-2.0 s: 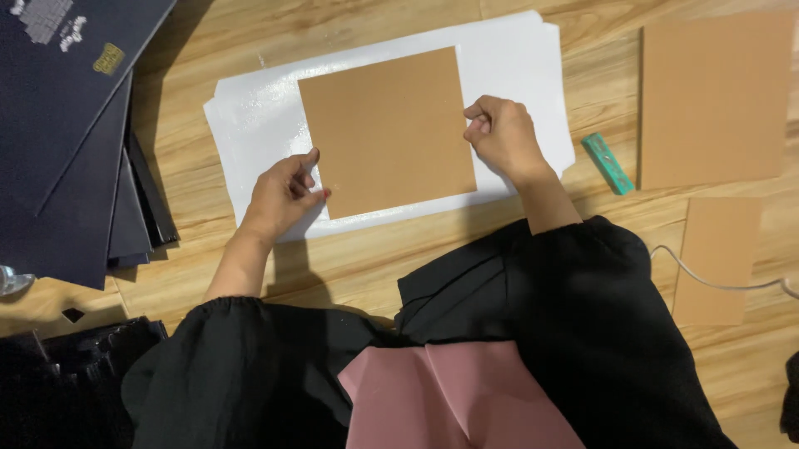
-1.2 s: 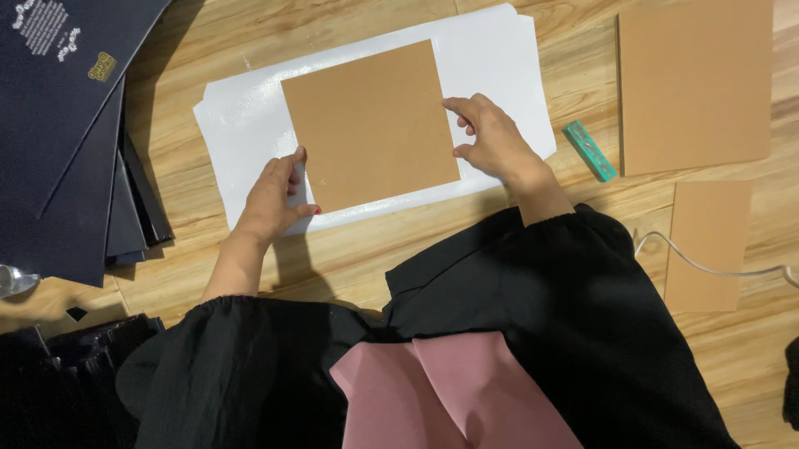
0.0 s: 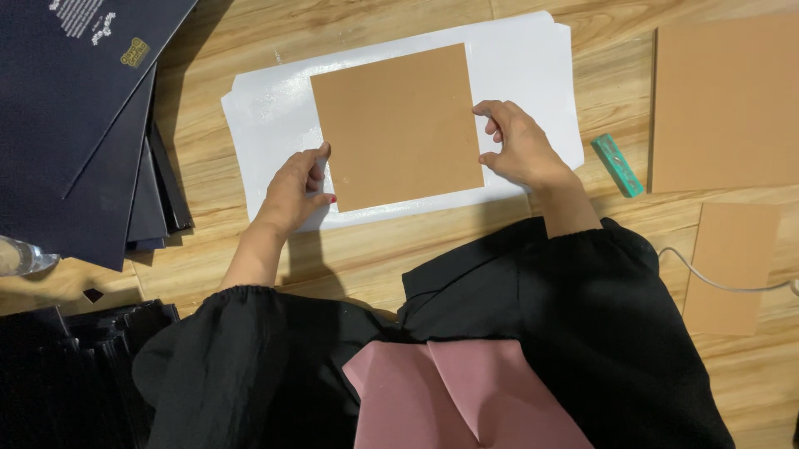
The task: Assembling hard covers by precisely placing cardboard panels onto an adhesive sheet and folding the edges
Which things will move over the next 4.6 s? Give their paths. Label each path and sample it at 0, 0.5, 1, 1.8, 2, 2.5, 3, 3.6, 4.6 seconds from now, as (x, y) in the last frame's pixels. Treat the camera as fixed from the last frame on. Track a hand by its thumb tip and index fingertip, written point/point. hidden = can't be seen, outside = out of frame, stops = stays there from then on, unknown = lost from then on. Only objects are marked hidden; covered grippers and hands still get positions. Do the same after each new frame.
large square cardboard panel: (398, 127) (399, 127) (399, 127) (356, 147) stops
narrow cardboard panel: (732, 268) (732, 268) (732, 268) (732, 268) (718, 283) (733, 266) (581, 89) (492, 94) (510, 108)
left hand: (332, 199)/(326, 150) (331, 198)/(326, 150) (338, 199)/(327, 150) (298, 212)/(282, 175) (295, 220)/(273, 188) (296, 235)/(272, 211) (418, 167)/(421, 151) (457, 139)/(451, 139) (483, 106)/(469, 84)
right hand: (486, 161)/(479, 114) (486, 161)/(479, 115) (485, 161)/(477, 113) (657, 150)/(674, 135) (681, 222)/(765, 216) (736, 277)/(741, 292) (647, 100)/(639, 99) (533, 107)/(542, 106) (545, 104)/(546, 107)

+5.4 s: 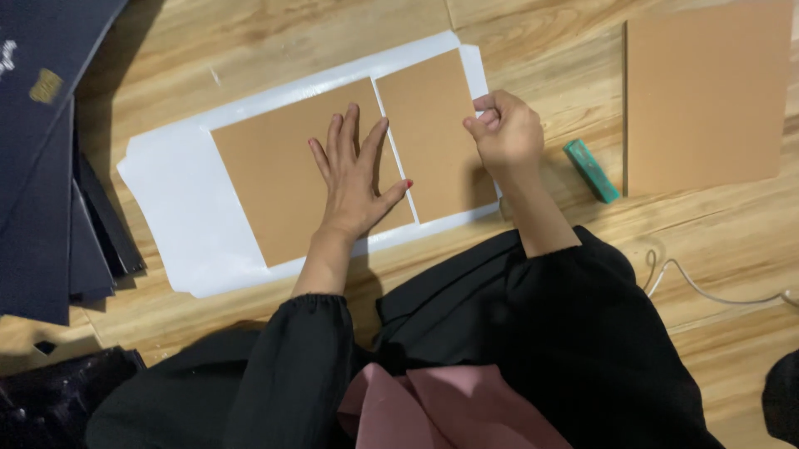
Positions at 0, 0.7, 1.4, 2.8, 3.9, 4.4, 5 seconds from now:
left hand: (410, 182)/(385, 121) (410, 176)/(388, 118) (409, 176)/(390, 118) (417, 200)/(391, 117) stops
right hand: (468, 120)/(474, 107) (466, 117)/(474, 106) (467, 119)/(473, 112) (465, 125)/(474, 108) (464, 126)/(469, 109) (464, 127)/(470, 110) (486, 117)/(470, 109)

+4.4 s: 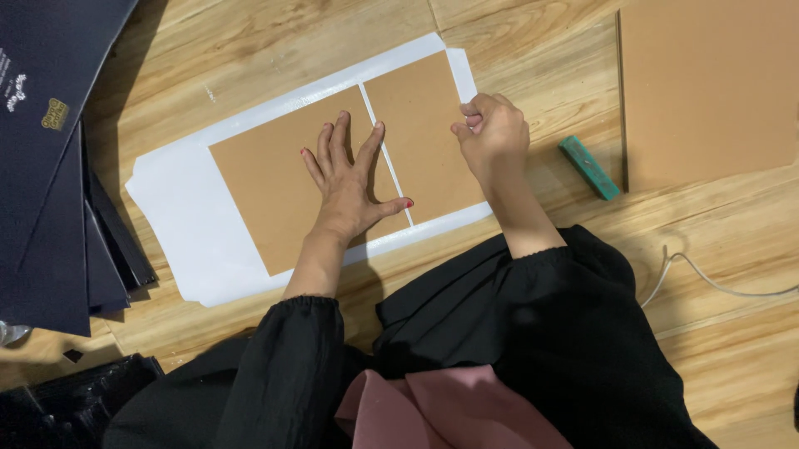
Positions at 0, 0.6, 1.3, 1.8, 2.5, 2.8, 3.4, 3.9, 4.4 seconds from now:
left hand: (414, 208)/(382, 126) (413, 206)/(384, 127) (413, 207)/(383, 127) (412, 206)/(384, 126) (393, 203)/(358, 103) (379, 187)/(340, 88) (378, 187)/(344, 88) (379, 188)/(344, 88) (380, 184)/(336, 89)
right hand: (457, 130)/(462, 113) (479, 119)/(462, 112) (471, 123)/(461, 114) (470, 125)/(464, 125) (423, 171)/(419, 103) (413, 193)/(397, 121) stops

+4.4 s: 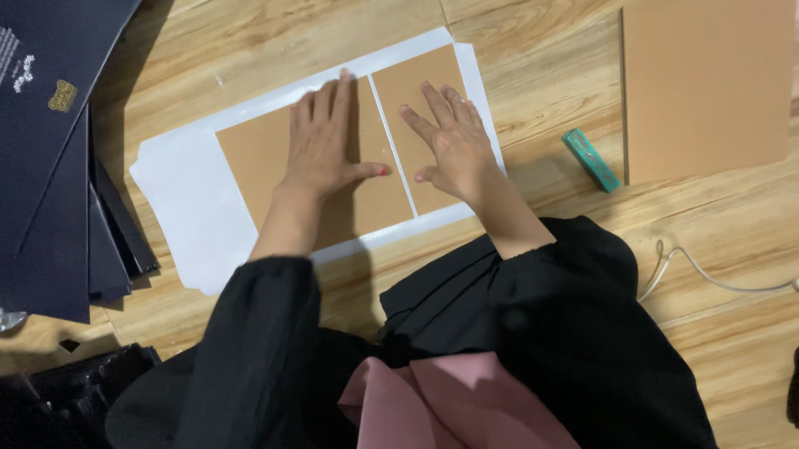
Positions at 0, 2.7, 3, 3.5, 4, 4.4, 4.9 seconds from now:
narrow cardboard panel: hidden hidden (314, 172) (603, 248) (425, 210) (251, 200) (274, 196)
bundle of narrow cardboard panels: hidden hidden (371, 201) (722, 306) (735, 217) (723, 261) (686, 271)
left hand: (385, 171)/(344, 76) outside (340, 281)/(357, 240) (598, 335)/(610, 329) (370, 257)/(363, 243) (221, 238)/(210, 229) (255, 226)/(245, 221)
right hand: (419, 180)/(404, 110) (372, 178)/(384, 105) (405, 224)/(430, 150) (695, 289)/(741, 244) (759, 250)/(768, 260) (691, 220)/(747, 220) (323, 230)/(300, 176)

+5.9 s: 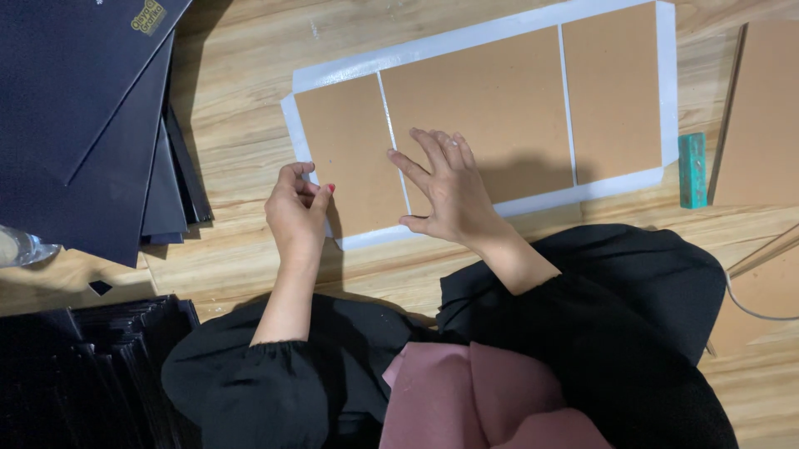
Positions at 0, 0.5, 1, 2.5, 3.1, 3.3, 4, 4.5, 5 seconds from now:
left hand: (326, 185)/(312, 169) (325, 184)/(308, 168) (403, 224)/(385, 159) (403, 224)/(382, 160) unknown
right hand: (406, 223)/(391, 154) (405, 217)/(392, 154) (416, 186)/(404, 141) (414, 179)/(416, 121) (413, 178)/(416, 120) (414, 178)/(416, 120) (415, 179)/(417, 120) (460, 131)/(501, 69) (464, 103)/(521, 28)

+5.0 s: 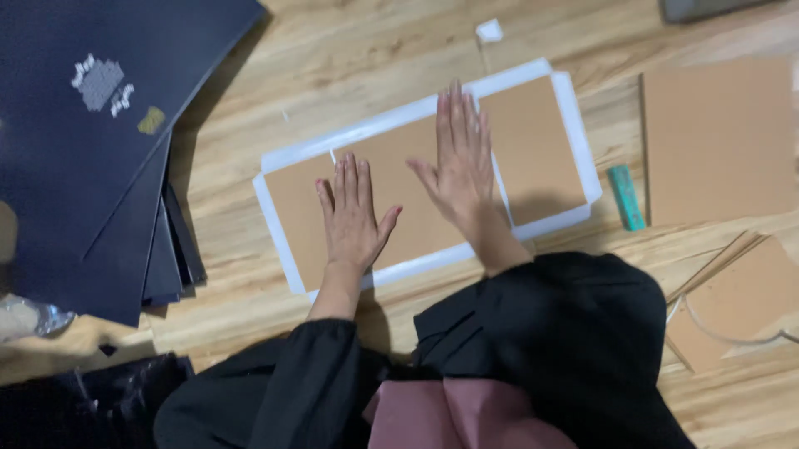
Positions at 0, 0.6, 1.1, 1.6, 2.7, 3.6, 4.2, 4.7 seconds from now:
white adhesive cover sheet: (424, 182) (424, 182) (420, 144) (413, 137) (385, 140) (375, 129) (372, 146) (366, 136)
large square cardboard panel: (422, 185) (422, 185) (420, 143) (415, 136) (387, 138) (375, 131) (364, 142) (364, 142)
narrow cardboard panel: (532, 151) (532, 151) (538, 152) (466, 234) (414, 246) (412, 240) (416, 247) (416, 247)
narrow cardboard panel: (315, 222) (315, 222) (311, 134) (359, 29) (359, 23) (331, 29) (325, 37) (325, 37)
green rectangular tool: (627, 197) (627, 197) (627, 197) (627, 197) (627, 197) (627, 197) (627, 197) (498, 86)
left hand: (402, 205)/(364, 160) (414, 183)/(374, 138) (404, 184)/(392, 141) (353, 133)/(368, 114) (407, 97)/(434, 87) (389, 53)/(409, 43) (454, 175)/(439, 117) (427, 155)/(428, 119)
right hand: (407, 159)/(443, 98) (417, 159)/(442, 109) (507, 115)/(524, 68) (484, 193)/(525, 158) (452, 224)/(477, 176) (457, 232)/(455, 164) (498, 218)/(499, 165) (492, 102)/(500, 77)

